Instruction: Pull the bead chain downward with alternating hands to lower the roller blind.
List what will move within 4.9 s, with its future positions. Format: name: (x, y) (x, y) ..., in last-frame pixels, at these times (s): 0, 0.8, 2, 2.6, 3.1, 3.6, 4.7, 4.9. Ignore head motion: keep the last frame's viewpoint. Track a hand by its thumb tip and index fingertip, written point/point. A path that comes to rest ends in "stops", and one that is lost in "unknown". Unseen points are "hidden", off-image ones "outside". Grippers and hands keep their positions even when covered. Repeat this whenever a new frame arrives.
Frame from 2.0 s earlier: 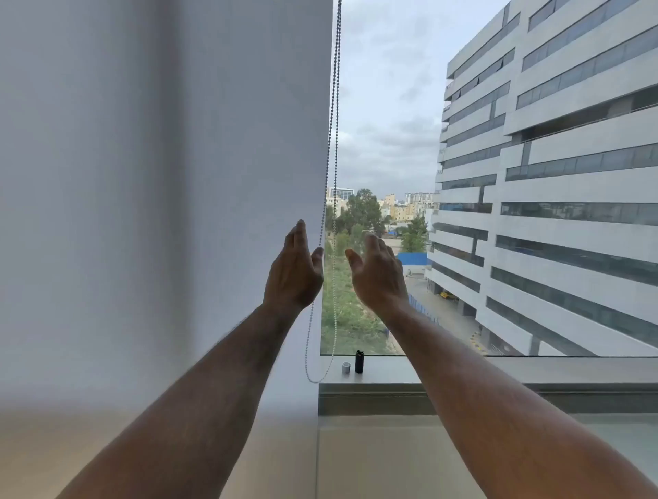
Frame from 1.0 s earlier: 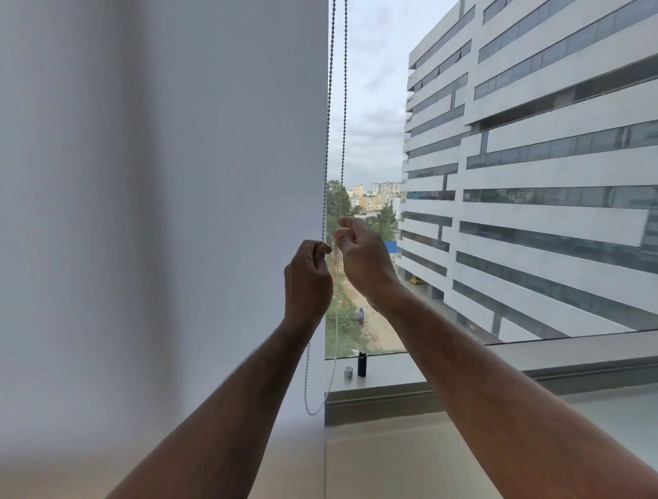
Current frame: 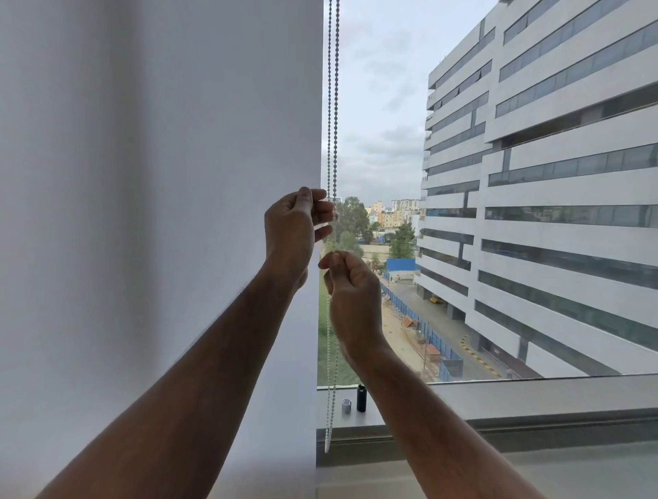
white bead chain loop: (332, 228) (330, 232) (336, 238) (333, 243) (323, 242) (327, 248) (328, 237) (325, 232)
white roller blind: (159, 247) (182, 251) (183, 253) (189, 252) (196, 250) (188, 243) (191, 215) (185, 210)
left hand: (302, 196)/(324, 198) (327, 198)/(347, 205) (295, 288)/(315, 280) (334, 186)/(348, 182) (320, 266)/(337, 272) (323, 320)/(342, 324) (323, 206)/(338, 207) (318, 236)/(335, 240)
right hand: (336, 257)/(320, 267) (348, 302)/(336, 286) (339, 256)/(320, 261) (331, 335)/(316, 342) (342, 287)/(325, 278) (324, 202)/(309, 203) (313, 342)/(299, 355) (326, 332)/(301, 345)

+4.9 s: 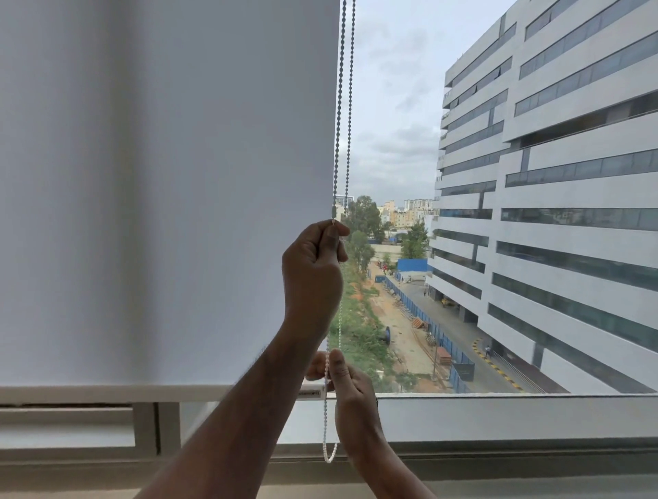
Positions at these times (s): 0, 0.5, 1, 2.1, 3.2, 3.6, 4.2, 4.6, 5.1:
white bead chain loop: (337, 231) (334, 246) (344, 239) (332, 235) (349, 219) (342, 229) (333, 220) (339, 230) (344, 232)
white roller blind: (164, 201) (153, 182) (151, 172) (162, 123) (151, 76) (153, 50) (158, 25) (150, 11) outside
left hand: (329, 236)/(348, 240) (328, 315)/(347, 321) (317, 327)/(339, 326) (331, 186)/(349, 191) (321, 297)/(346, 296) (335, 180)/(349, 172) (330, 194)/(349, 194) (332, 266)/(350, 274) (336, 330)/(357, 333)
right hand: (336, 343)/(308, 357) (345, 196)/(328, 192) (346, 207)/(329, 213) (343, 321)/(317, 327) (353, 212)/(334, 219) (342, 294)/(326, 301) (341, 333)/(321, 335) (359, 208)/(342, 198) (350, 202)/(333, 206)

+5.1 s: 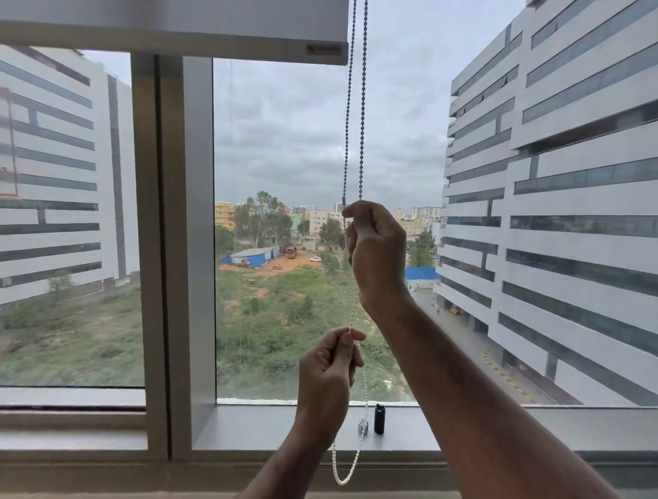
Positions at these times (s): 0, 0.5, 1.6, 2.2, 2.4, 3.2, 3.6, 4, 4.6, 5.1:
white bead chain loop: (353, 242) (352, 232) (345, 244) (357, 234) (357, 235) (343, 242) (338, 228) (344, 237) (361, 237) (360, 247)
white roller blind: (174, 28) (214, 5) hidden hidden hidden hidden hidden hidden hidden hidden
left hand: (345, 336)/(366, 339) (341, 238)/(351, 223) (343, 288)/(360, 292) (346, 346)/(363, 338) (328, 300)/(343, 290) (348, 191)/(363, 187) (341, 245)/(357, 250) (342, 305)/(359, 312) (344, 328)/(365, 332) (350, 183)/(370, 182)
right hand: (359, 213)/(342, 217) (351, 295)/(336, 299) (370, 217)/(356, 207) (363, 219)/(349, 216) (361, 249)/(346, 255) (347, 348)/(334, 358) (370, 321)/(352, 310) (368, 190)/(357, 180) (362, 241)/(347, 245) (368, 285)/(352, 290)

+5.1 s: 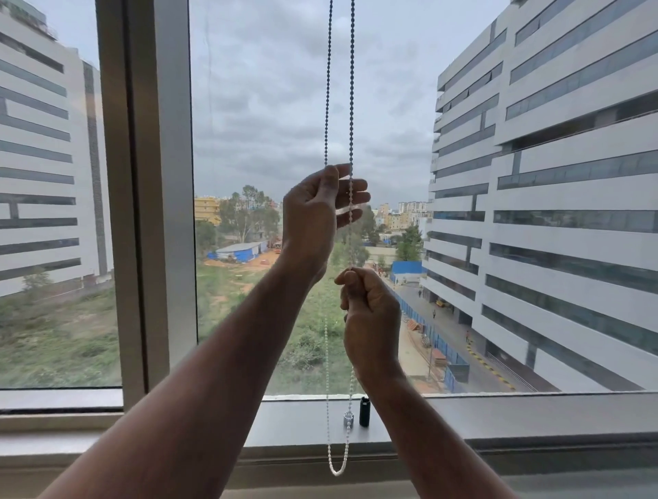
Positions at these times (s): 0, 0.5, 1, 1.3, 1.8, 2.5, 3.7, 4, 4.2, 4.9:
white bead chain loop: (340, 239) (332, 238) (327, 256) (322, 272) (321, 288) (319, 306) (319, 306) (319, 306) (319, 306) (320, 323)
small silver cap: (349, 420) (349, 420) (349, 420) (349, 420) (349, 420) (349, 420) (337, 418) (301, 409) (272, 398) (331, 388)
black cylindrical chain lock: (364, 413) (364, 413) (364, 413) (364, 413) (364, 413) (364, 413) (369, 416) (372, 434) (363, 453) (354, 471)
left hand: (332, 173)/(352, 173) (345, 172)/(359, 171) (330, 180)/(343, 177) (323, 211)/(335, 207) (303, 291)/(317, 292) (304, 408)/(304, 409) (333, 429)/(341, 419) (299, 416)/(301, 403) (270, 403)/(273, 391) (332, 390)/(339, 384)
right hand: (351, 278)/(335, 283) (343, 282)/(327, 287) (334, 276)/(318, 282) (328, 283)/(314, 290) (328, 323)/(326, 321) (373, 406)/(379, 400) (369, 416)/(366, 409) (371, 430)/(369, 422) (364, 448)/(362, 438) (355, 464)/(353, 452)

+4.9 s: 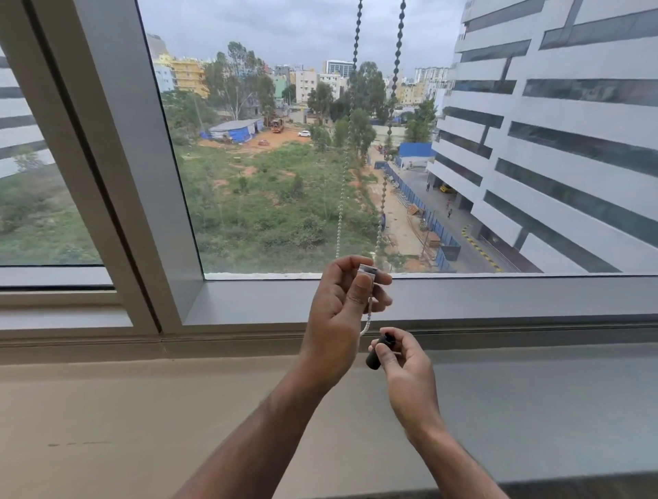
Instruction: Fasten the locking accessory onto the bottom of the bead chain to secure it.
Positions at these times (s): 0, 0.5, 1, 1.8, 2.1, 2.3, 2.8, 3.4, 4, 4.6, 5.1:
white bead chain loop: (365, 175) (417, 179) (402, 186) (391, 190) (397, 190) (389, 198) (364, 228) (361, 240) (367, 245) (368, 246) (367, 240)
small silver cap: (367, 274) (390, 282) (387, 292) (377, 296) (381, 320) (378, 340) (365, 359) (366, 371) (368, 378) stops
black cylindrical chain lock: (379, 352) (395, 354) (394, 355) (394, 358) (404, 359) (402, 368) (401, 391) (390, 392) (393, 395) (395, 398) (389, 399)
left hand: (363, 275)/(371, 268) (371, 278)/(384, 275) (370, 289)/(387, 279) (366, 289)/(378, 284) (367, 319)/(381, 311) (368, 344)/(377, 336) (360, 362)/(365, 348) (360, 374)/(365, 358) (360, 383)/(367, 366) stops
right hand: (379, 344)/(378, 333) (393, 349)/(389, 338) (392, 350)/(389, 339) (393, 352)/(392, 338) (399, 353)/(397, 328) (394, 364)/(398, 340) (388, 397)/(395, 378) (372, 402)/(387, 383) (375, 406)/(388, 389) (374, 406)/(389, 389) (369, 403)/(384, 390)

